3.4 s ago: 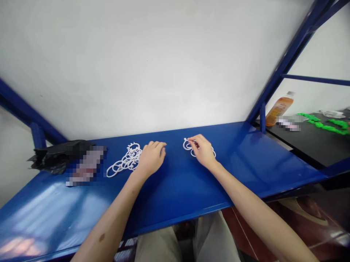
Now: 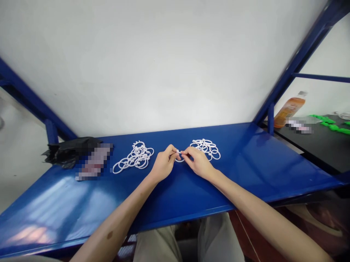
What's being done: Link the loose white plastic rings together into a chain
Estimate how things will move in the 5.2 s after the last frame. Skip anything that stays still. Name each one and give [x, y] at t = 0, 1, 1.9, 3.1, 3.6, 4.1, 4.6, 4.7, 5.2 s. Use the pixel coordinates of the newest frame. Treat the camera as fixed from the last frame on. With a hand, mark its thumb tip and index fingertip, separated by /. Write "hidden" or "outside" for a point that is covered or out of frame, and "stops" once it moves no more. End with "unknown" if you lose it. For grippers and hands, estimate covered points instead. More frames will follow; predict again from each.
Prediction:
white plastic ring: [179, 156] [218, 144] [219, 145] hidden hidden hidden hidden hidden hidden
white plastic ring: hidden hidden hidden [190, 158] [190, 157] [185, 157] [204, 146] [217, 144] [220, 147]
left hand: [178, 153]/[177, 155] [147, 150]/[147, 147] [152, 144]/[149, 145] [180, 163]/[184, 158] [184, 168]/[182, 155] [181, 153]/[180, 153] [179, 158]/[182, 153] [173, 160]/[178, 156] [172, 159]/[173, 160]
right hand: [183, 155]/[182, 157] [221, 142]/[219, 140] [219, 140]/[218, 139] [187, 154]/[184, 153] [190, 152]/[189, 152] [186, 154]/[184, 154] [200, 144]/[197, 145] [212, 140]/[209, 138] [218, 145]/[216, 145]

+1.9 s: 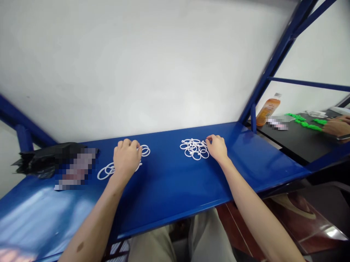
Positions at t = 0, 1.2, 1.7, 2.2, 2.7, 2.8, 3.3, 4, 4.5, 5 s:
white plastic ring: hidden [175, 158] [176, 157] [171, 157] [189, 146] [202, 144] [206, 146] [208, 150] stops
left hand: [140, 147]/[137, 148] [170, 164]/[173, 159] [173, 169]/[171, 156] [170, 154]/[169, 154] [168, 159]/[171, 154] [162, 161]/[167, 157] [161, 161]/[162, 161] [161, 159]/[161, 160] [162, 158]/[163, 158] [165, 157]/[164, 155]
right hand: [207, 139]/[206, 138] [176, 155]/[173, 154] [179, 152]/[178, 153] [175, 155]/[173, 155] [188, 144]/[186, 145] [200, 140]/[197, 138] [206, 145]/[204, 144] [212, 145]/[209, 144] stops

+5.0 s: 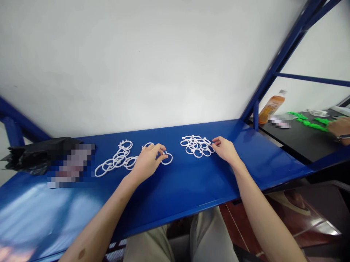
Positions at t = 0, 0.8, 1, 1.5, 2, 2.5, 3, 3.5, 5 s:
white plastic ring: [167, 158] [167, 156] [168, 157] [167, 152] [171, 159] [208, 135] [207, 137] hidden hidden
white plastic ring: hidden hidden hidden hidden hidden [151, 162] [154, 163] [165, 152] [172, 159]
left hand: [167, 155]/[166, 152] [167, 155]/[168, 152] [169, 155]/[169, 152] [169, 148]/[166, 147] [174, 155]/[169, 155] [145, 158]/[153, 156] [156, 157]/[159, 157] [161, 150]/[160, 152] [171, 155]/[171, 159]
right hand: [214, 145]/[213, 142] [213, 143]/[213, 141] [208, 136]/[206, 134] [173, 154]/[169, 151] [174, 158]/[168, 157] [208, 133]/[207, 133] [206, 134]/[204, 133] [200, 132]/[197, 130] [175, 157]/[172, 155]

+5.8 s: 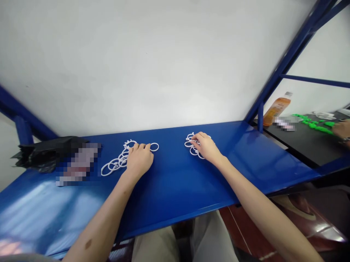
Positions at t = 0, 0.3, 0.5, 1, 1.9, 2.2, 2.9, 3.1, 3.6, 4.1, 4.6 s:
white plastic ring: [154, 147] [162, 150] [163, 151] [166, 152] [175, 162] [173, 150] [171, 157] [170, 156] [192, 134] [191, 136] hidden
white plastic ring: hidden hidden hidden hidden hidden hidden hidden hidden hidden [144, 160] [161, 159]
white plastic ring: hidden hidden hidden hidden hidden hidden hidden hidden hidden [143, 163] [160, 163]
left hand: [149, 151]/[149, 144] [158, 152]/[158, 151] [160, 153]/[160, 152] [162, 153]/[163, 152] [178, 168]/[179, 162] [171, 151]/[171, 153] [168, 154]/[171, 154] [168, 151]/[172, 152] [144, 152]/[147, 147] [142, 155]/[146, 155] [162, 154]/[161, 153]
right hand: [192, 141]/[192, 141] [188, 138]/[189, 140] [184, 139]/[185, 140] [178, 141]/[176, 141] [182, 144]/[179, 145] [180, 147]/[175, 146] [173, 155]/[173, 158] [172, 154]/[170, 147] [195, 131]/[195, 131] [198, 132]/[200, 133] [166, 158]/[164, 156]

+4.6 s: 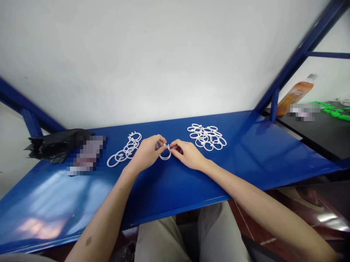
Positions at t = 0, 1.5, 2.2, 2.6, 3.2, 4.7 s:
white plastic ring: [165, 151] [173, 150] [174, 145] [204, 125] [203, 128] hidden
white plastic ring: [165, 155] [167, 156] [167, 156] [167, 156] [167, 153] [170, 151]
left hand: [166, 146]/[166, 145] [176, 145]/[175, 142] [169, 141]/[169, 137] [172, 148]/[167, 137] [172, 154]/[168, 141] [173, 153]/[173, 143]
right hand: [171, 151]/[169, 149] [175, 148]/[171, 145] [180, 144]/[178, 143] [209, 123]/[208, 123] [207, 125]/[206, 127] [202, 125]/[201, 127]

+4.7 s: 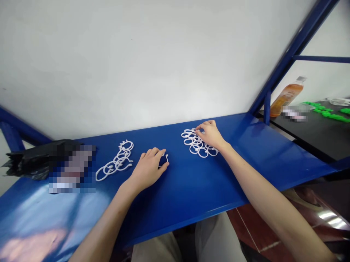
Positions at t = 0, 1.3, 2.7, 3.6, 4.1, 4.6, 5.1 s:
white plastic ring: [163, 160] [167, 162] [209, 134] hidden hidden hidden hidden
white plastic ring: hidden hidden hidden [172, 156] [171, 160] [175, 154] [197, 143]
left hand: [167, 161]/[167, 151] [171, 156]/[166, 158] [138, 148]/[137, 148] [168, 153]/[167, 150] [168, 157]/[170, 158] [173, 156]/[173, 149] [142, 151]/[139, 146]
right hand: [196, 130]/[196, 132] [169, 160]/[168, 163] [206, 132]/[205, 132] [174, 153]/[171, 150] [171, 158]/[172, 161] [177, 150]/[175, 150] [195, 141]/[194, 142]

